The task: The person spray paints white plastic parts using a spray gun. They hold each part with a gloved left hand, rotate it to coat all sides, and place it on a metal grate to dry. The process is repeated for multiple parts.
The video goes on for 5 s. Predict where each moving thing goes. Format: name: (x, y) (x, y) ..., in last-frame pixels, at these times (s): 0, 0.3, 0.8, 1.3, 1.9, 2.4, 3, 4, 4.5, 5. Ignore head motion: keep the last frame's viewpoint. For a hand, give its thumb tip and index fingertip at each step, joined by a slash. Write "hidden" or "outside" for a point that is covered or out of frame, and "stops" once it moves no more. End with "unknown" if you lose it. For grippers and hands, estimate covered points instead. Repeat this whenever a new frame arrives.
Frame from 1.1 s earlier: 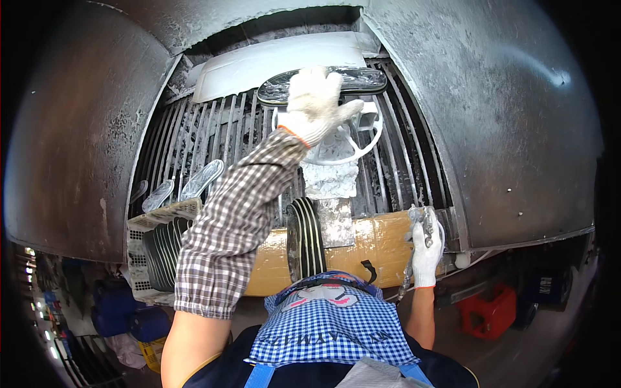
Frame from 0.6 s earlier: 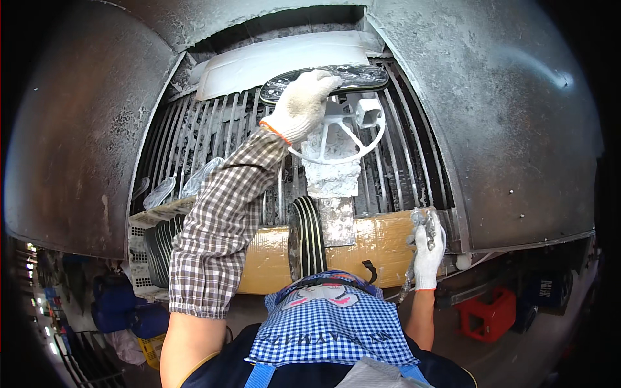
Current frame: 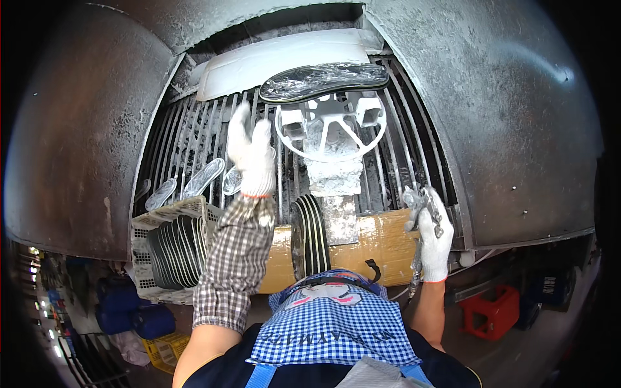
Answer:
metal paint spray gun: (423, 207) (381, 168) (350, 133) (380, 129) (392, 128) (415, 132) (432, 129) (448, 156) (446, 166) (434, 162)
left hand: (265, 123)/(246, 106) (307, 167)/(313, 152) (316, 164)/(327, 151) (320, 166)/(329, 155) (320, 164)/(329, 154) (323, 166)/(331, 153) (313, 166)/(320, 149) (276, 155)/(283, 150) (316, 169)/(324, 157) (287, 162)/(300, 151)
right hand: (423, 212)/(427, 191) (378, 180)/(376, 145) (351, 144)/(354, 109) (378, 136)/(381, 108) (390, 136)/(393, 109) (405, 137)/(415, 111) (434, 130)/(437, 108) (456, 159)/(455, 134) (456, 166)/(454, 140) (440, 166)/(439, 138)

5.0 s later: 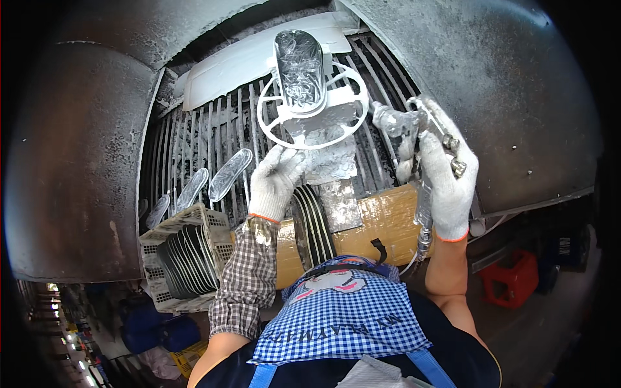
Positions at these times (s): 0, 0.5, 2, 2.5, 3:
metal paint spray gun: (417, 131) (380, 133) (382, 105) (411, 106) (411, 117)
left hand: (273, 156)/(285, 143) (245, 142)/(264, 135) (267, 146)/(295, 139) (255, 146)/(284, 137) (245, 144)/(276, 136)
right hand: (424, 134)/(419, 105) (379, 144)/(374, 108) (380, 111)/(381, 86) (412, 107)/(411, 83) (414, 121)/(414, 90)

